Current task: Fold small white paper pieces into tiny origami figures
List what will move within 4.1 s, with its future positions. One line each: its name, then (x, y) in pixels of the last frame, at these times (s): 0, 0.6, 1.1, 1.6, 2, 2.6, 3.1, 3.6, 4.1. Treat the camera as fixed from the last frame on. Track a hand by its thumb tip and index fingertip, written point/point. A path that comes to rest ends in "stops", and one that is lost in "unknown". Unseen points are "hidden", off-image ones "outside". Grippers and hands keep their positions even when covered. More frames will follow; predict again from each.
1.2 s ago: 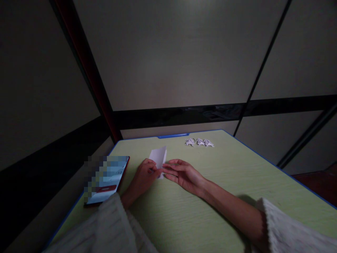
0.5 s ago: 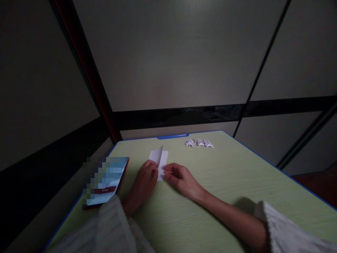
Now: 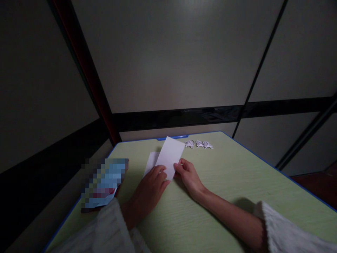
white paper sheet: (170, 158) (176, 151) (168, 172) (163, 169) (161, 165) (172, 170) (173, 170) (170, 170) (170, 174)
flat white paper sheet: (152, 164) (145, 161) stops
left hand: (166, 180)/(170, 178) (160, 171)/(162, 168) (156, 163)/(164, 165) (159, 165)/(162, 170) (159, 168)/(159, 175) (167, 175)/(170, 177) (169, 175)/(170, 170) (166, 172)/(167, 175) (167, 171)/(165, 174)
right hand: (174, 162)/(177, 168) (182, 156)/(183, 160) (174, 168)/(181, 174) (178, 166)/(176, 167) (175, 172)/(176, 172) (177, 163)/(180, 165) (178, 162)/(181, 165) (173, 170)/(177, 170) (172, 172)/(178, 173)

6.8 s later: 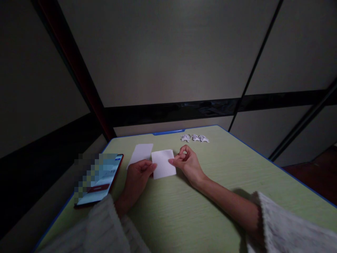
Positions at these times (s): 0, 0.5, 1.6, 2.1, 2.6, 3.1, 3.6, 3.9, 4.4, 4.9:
white paper sheet: (164, 164) (161, 162) (166, 167) (172, 180) (173, 196) (176, 170) (167, 189) (160, 180) (160, 183) (163, 182)
left hand: (157, 164)/(156, 174) (154, 161)/(155, 169) (164, 170)/(163, 170) (167, 173)/(164, 173) (167, 178)/(164, 183) (157, 165)/(160, 171) (164, 170)/(161, 178) (155, 164)/(154, 172) (157, 164)/(156, 172) (166, 171)/(163, 175)
right hand: (169, 160)/(180, 155) (168, 164)/(168, 162) (172, 157)/(172, 158) (168, 163)/(171, 158) (166, 174)/(165, 164) (175, 156)/(176, 152) (166, 173)/(164, 166) (169, 170)/(166, 162) (169, 169)/(167, 162) (166, 172)/(167, 161)

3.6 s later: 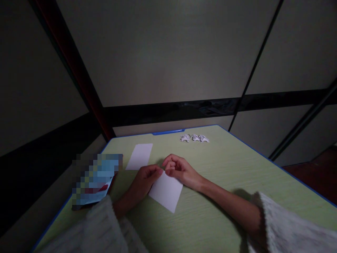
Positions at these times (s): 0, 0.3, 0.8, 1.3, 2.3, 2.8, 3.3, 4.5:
white paper sheet: (166, 190) (159, 181) (160, 184) (163, 183) (161, 164) (162, 162) (171, 152) (154, 153)
left hand: (164, 170)/(161, 179) (155, 164)/(153, 173) (157, 165)/(155, 172) (165, 172)/(163, 176) (156, 162)/(153, 166) (164, 174)/(162, 174) (159, 166)/(157, 163) (155, 162)/(155, 168)
right hand: (166, 174)/(164, 166) (169, 171)/(166, 163) (168, 170)/(167, 162) (166, 172)/(167, 162) (163, 176)/(166, 167) (163, 174)/(165, 167) (168, 162)/(170, 156) (170, 161)/(169, 158)

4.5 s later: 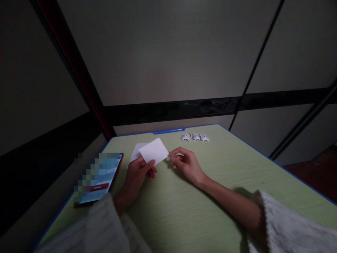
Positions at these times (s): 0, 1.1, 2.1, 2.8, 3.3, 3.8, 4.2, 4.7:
white paper sheet: (154, 152) (155, 166) (158, 167) (161, 161) (161, 162) stops
left hand: (155, 160)/(156, 166) (157, 161)/(158, 164) (162, 163)/(162, 167) (154, 157)/(157, 153) (159, 163)/(160, 164) (161, 164)/(161, 166) (160, 162)/(160, 162) (159, 162)/(161, 159)
right hand: (170, 159)/(170, 157) (164, 172)/(163, 170) (164, 166)/(170, 170) (167, 161)/(174, 167) (166, 162)/(172, 167) (165, 165)/(167, 167) (166, 163)/(168, 166) (166, 162)/(168, 166)

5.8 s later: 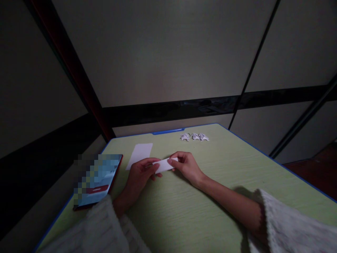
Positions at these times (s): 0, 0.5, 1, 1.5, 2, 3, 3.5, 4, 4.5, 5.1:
white paper sheet: (164, 165) (165, 165) (166, 165) (167, 163) (166, 164) (164, 165) (162, 163) (163, 162) (168, 170) (166, 174)
left hand: (160, 165)/(161, 161) (157, 164)/(162, 158) (158, 164)/(162, 159) (160, 166)/(161, 158) (160, 165)/(160, 162) (158, 163)/(160, 165) (157, 161)/(158, 167) (155, 161)/(158, 168) (164, 174)/(165, 179) (164, 174)/(161, 185)
right hand: (167, 160)/(169, 162) (167, 161)/(169, 163) (168, 160)/(170, 162) (168, 159)/(171, 160) (167, 161)/(170, 164) (166, 162)/(168, 164) (167, 160)/(172, 162) (168, 158)/(177, 161) (170, 160)/(177, 152) (163, 168)/(168, 163)

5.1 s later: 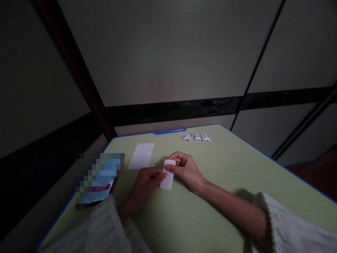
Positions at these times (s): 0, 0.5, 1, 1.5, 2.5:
white paper sheet: (168, 174) (167, 174) (169, 173) (165, 169) (164, 165)
left hand: (166, 174)/(162, 185) (165, 173)/(159, 183) (168, 176)/(164, 186) (165, 171)/(162, 182) (164, 167)/(163, 177)
right hand: (165, 168)/(170, 163) (174, 155)/(179, 159) (167, 163)/(172, 174) (164, 167)/(168, 175) (163, 169)/(166, 178)

